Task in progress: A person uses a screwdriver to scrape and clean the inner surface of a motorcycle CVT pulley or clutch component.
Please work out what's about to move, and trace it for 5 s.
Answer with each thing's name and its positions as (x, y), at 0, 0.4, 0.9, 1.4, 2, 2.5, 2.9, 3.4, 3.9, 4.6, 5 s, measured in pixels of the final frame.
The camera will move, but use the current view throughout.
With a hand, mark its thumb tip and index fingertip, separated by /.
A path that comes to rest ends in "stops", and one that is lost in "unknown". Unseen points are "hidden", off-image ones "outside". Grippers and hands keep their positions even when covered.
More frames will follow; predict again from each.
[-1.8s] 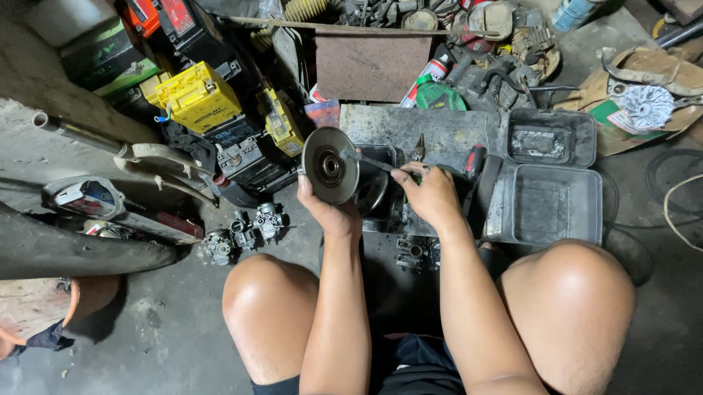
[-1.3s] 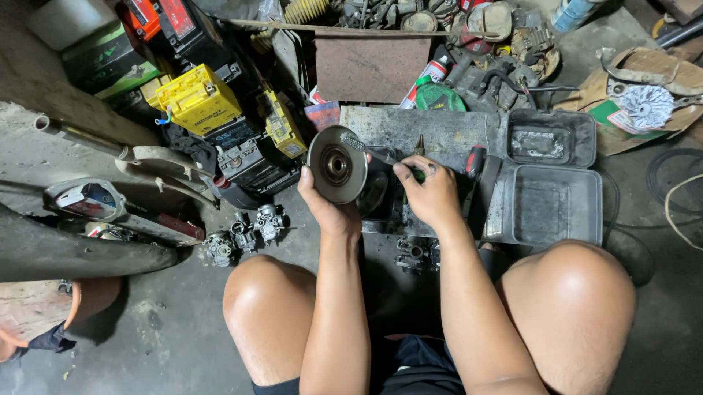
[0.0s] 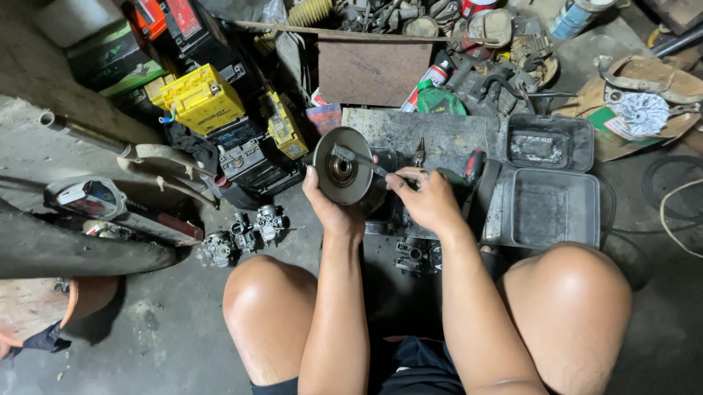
round metal CVT pulley with shaft: (343, 166) (336, 167) (333, 169) (349, 169) (333, 169) (320, 170) (314, 173) (310, 172) (310, 172) (318, 174) (316, 175)
green-handled toothbrush: (377, 169) (390, 162) (388, 167) (372, 181) (389, 172) (383, 191) (374, 201) (358, 206) (354, 207) (347, 205) (366, 207)
left hand: (306, 163)/(333, 142) (299, 169)/(325, 144) (296, 177)/(318, 149) (308, 171)/(337, 144) (300, 188)/(315, 160) (289, 190)/(303, 152) (285, 195)/(287, 158) (282, 198)/(284, 159) (280, 198)/(297, 153) (289, 201)/(304, 153) (282, 199)/(298, 152)
right hand: (392, 179)/(390, 187) (406, 174)/(406, 182) (401, 180)/(401, 188) (386, 187)/(388, 196) (404, 177)/(400, 191) (395, 197)/(395, 209) (394, 207)/(397, 220) (378, 211)/(380, 226) (372, 208)/(376, 222) (369, 210)/(370, 230) (387, 209)/(391, 220)

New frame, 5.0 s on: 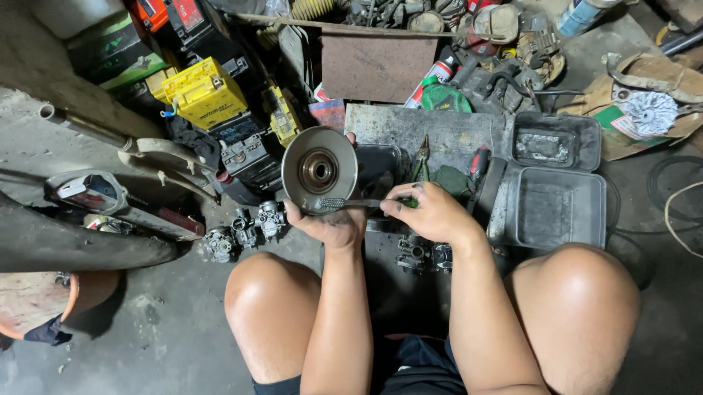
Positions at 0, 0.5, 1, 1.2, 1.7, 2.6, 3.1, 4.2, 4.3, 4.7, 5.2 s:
round metal CVT pulley with shaft: (320, 170) (331, 166) (331, 168) (326, 167) (321, 167) (336, 163) (338, 161) (354, 160) (350, 160) (337, 158) (360, 159)
green-handled toothbrush: (369, 203) (385, 199) (389, 197) (394, 185) (378, 194) (392, 161) (396, 173) (414, 182) (413, 181) (408, 159) (376, 177)
left hand: (285, 194)/(302, 147) (294, 194)/(311, 150) (293, 190)/(306, 148) (290, 194)/(301, 150) (293, 196)/(301, 150) (310, 190)/(320, 154) (315, 186)/(321, 151) (365, 186)/(349, 147) (357, 185)/(347, 148) (299, 164)/(322, 139) (316, 157)/(346, 142)
right hand: (391, 206)/(394, 216) (407, 202)/(409, 208) (408, 201)/(409, 206) (411, 188)/(413, 193) (399, 198)/(399, 211) (405, 167)/(409, 170) (407, 177)/(404, 183) (423, 187)/(423, 173) (419, 184)/(418, 175) (418, 161)/(419, 165) (390, 181)/(396, 178)

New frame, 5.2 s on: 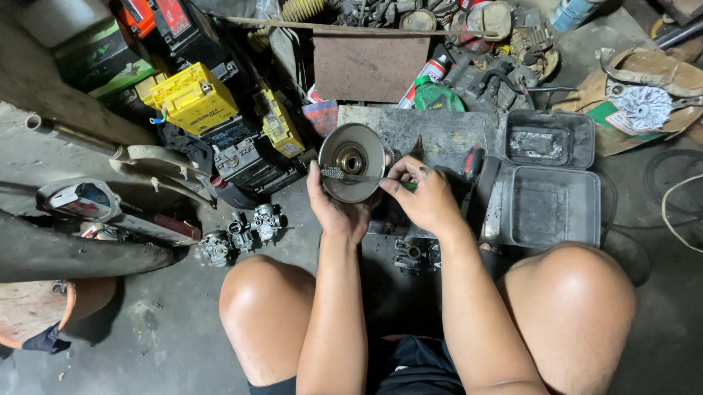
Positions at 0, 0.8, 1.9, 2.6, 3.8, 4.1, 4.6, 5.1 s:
round metal CVT pulley with shaft: (351, 162) (350, 168) (325, 168) (321, 169) (315, 168) (313, 170) (313, 169) (320, 167)
green-handled toothbrush: (369, 179) (379, 167) (379, 187) (373, 192) (361, 198) (375, 185) (373, 189) (384, 178)
left hand: (307, 161)/(338, 145) (310, 169)/(338, 149) (282, 185)/(303, 148) (281, 188)/(298, 148) (283, 192)/(291, 156) (283, 194)/(291, 160) (285, 190)/(293, 154) (291, 188)/(301, 154)
right hand: (383, 183)/(388, 180) (388, 173)/(397, 172) (389, 191)/(395, 189) (386, 198)/(393, 197) (375, 202)/(383, 204) (385, 189)/(394, 189) (384, 191)/(389, 191) (394, 184)/(401, 185)

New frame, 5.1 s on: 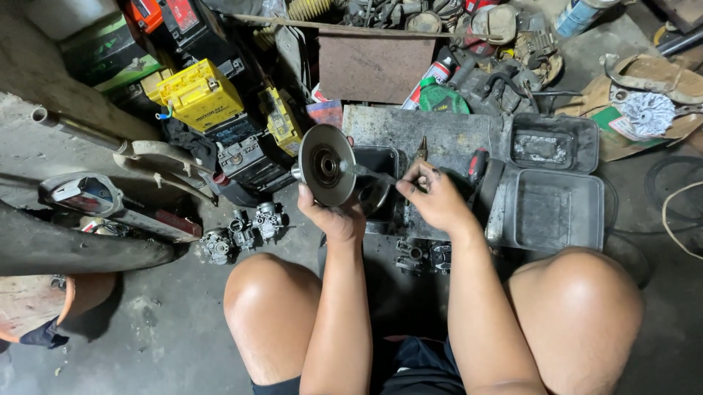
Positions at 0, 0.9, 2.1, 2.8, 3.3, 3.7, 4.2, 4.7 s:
green-handled toothbrush: (389, 179) (387, 178) (377, 197) (406, 161) (401, 176) (405, 182) (415, 160) (383, 175)
left hand: (298, 186)/(309, 153) (303, 188)/(314, 155) (298, 184)/(309, 150) (300, 181)/(312, 149) (297, 177)/(317, 144) (302, 177)/(319, 145) (290, 177)/(315, 147) (298, 174)/(322, 146)
right hand: (399, 185)/(406, 186) (400, 187)/(405, 188) (392, 204)/(400, 209) (407, 168)/(416, 174) (413, 186)/(414, 186) (413, 186)/(409, 180) (432, 159)/(438, 169) (406, 177)/(413, 187)

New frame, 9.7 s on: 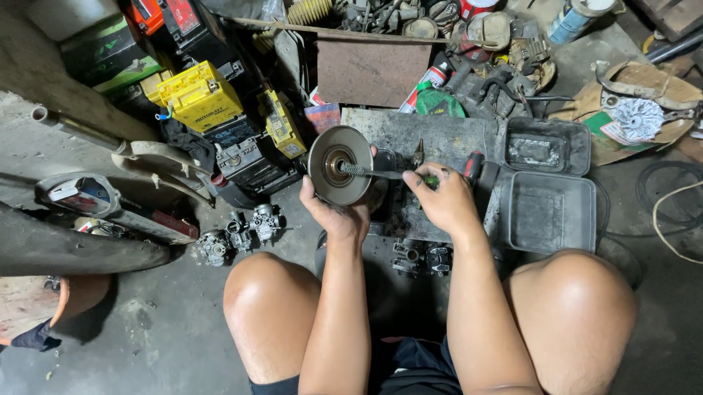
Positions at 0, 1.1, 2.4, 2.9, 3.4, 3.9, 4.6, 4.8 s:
round metal CVT pulley with shaft: (339, 166) (345, 166) (354, 168) stops
green-handled toothbrush: (390, 174) (390, 177) (406, 172) (407, 181) (408, 182) (408, 181) (407, 184) (407, 177)
left hand: (300, 177)/(321, 145) (308, 178)/(329, 147) (330, 174)/(356, 156) (330, 176)/(356, 157) (336, 174)/(346, 154) (339, 175)/(345, 154) (332, 172)/(356, 156) (334, 170)/(359, 156)
right hand: (410, 178)/(415, 187) (410, 178)/(414, 192) (416, 172)/(428, 172) (424, 181)/(428, 188) (416, 190)/(417, 188) (423, 184)/(423, 188) (424, 189)/(427, 195) (422, 180)/(424, 181)

